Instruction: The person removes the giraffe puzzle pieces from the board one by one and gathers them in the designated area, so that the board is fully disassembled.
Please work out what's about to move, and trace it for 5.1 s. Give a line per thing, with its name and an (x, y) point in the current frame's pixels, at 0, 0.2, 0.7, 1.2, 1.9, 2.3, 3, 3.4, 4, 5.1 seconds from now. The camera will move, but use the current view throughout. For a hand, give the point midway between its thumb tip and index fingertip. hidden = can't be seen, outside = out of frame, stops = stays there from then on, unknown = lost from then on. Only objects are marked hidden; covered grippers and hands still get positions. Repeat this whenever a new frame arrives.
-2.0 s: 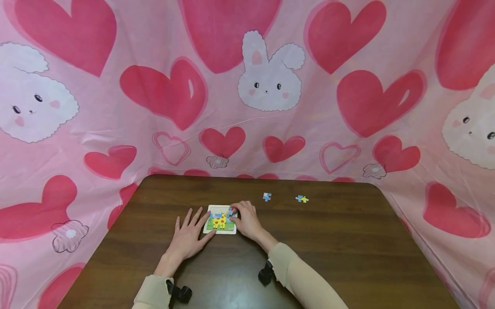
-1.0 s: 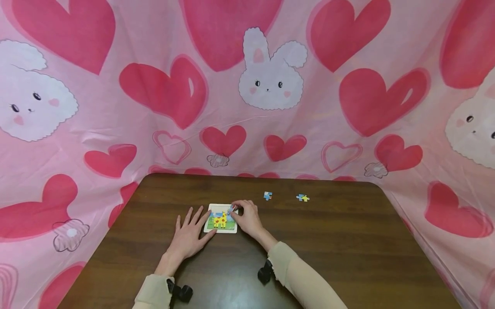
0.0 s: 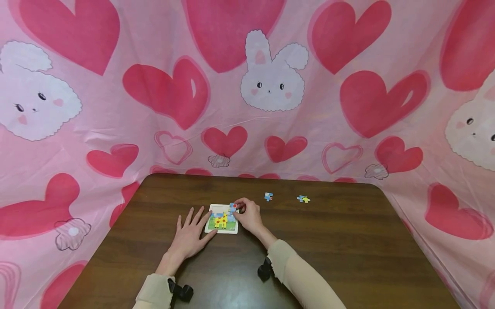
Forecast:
blue puzzle piece with red spot: (233, 208) (235, 207) (255, 203) (281, 202) (316, 200) (329, 202) (336, 203) stops
right hand: (232, 210) (235, 209) (256, 206) (284, 204) (319, 203) (332, 205) (341, 205) (324, 198) (257, 208) (216, 220)

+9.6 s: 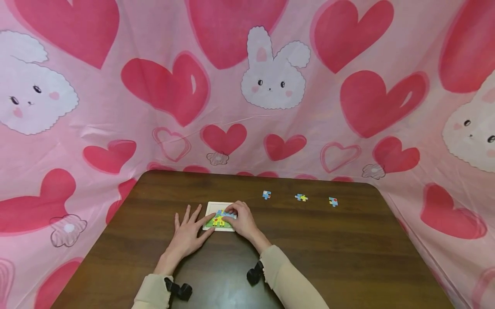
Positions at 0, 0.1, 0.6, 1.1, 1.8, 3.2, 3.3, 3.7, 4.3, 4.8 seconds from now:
blue, green and yellow puzzle piece: (218, 215) (219, 214) (220, 214) (227, 208) (258, 204) (265, 218) stops
right hand: (222, 218) (223, 217) (222, 216) (227, 211) (258, 207) (266, 222) (266, 222) (266, 223) (252, 217) (228, 215)

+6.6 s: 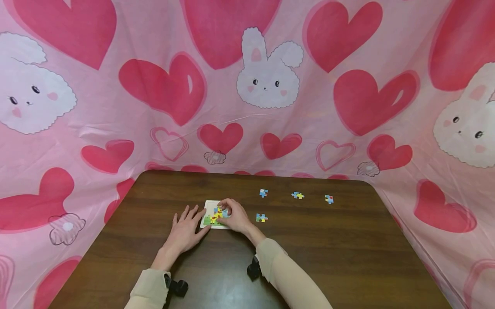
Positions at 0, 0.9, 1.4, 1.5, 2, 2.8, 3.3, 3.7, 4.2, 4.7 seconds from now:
mostly yellow giraffe body puzzle piece: (219, 213) (219, 213) (223, 211) (223, 211) (222, 213) (221, 212) (222, 212) (222, 213) (228, 204) (249, 200)
right hand: (216, 215) (216, 216) (220, 214) (219, 215) (221, 212) (220, 215) (220, 216) (220, 217) (226, 207) (248, 203)

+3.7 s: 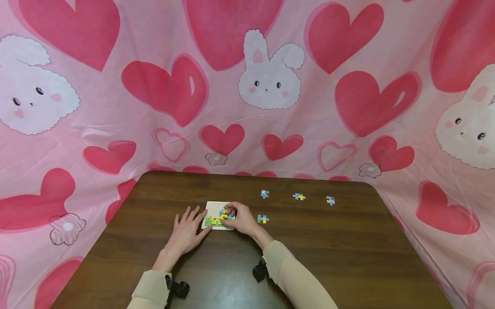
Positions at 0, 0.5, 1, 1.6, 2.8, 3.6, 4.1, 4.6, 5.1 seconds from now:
mostly yellow giraffe body puzzle piece: (224, 214) (229, 205) (250, 201) (280, 204) (298, 216) stops
right hand: (221, 218) (227, 208) (249, 204) (280, 207) (296, 215) (237, 219) (227, 219) stops

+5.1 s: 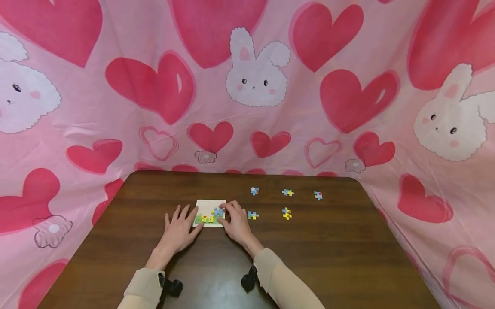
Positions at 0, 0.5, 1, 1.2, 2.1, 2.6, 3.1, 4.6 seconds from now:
light blue puzzle piece with yellow tab: (218, 213) (217, 213) (216, 213) (215, 215) (216, 217) (219, 210) (227, 205) (303, 204)
right hand: (216, 216) (216, 216) (212, 220) (214, 221) (216, 220) (219, 214) (227, 208) (308, 208)

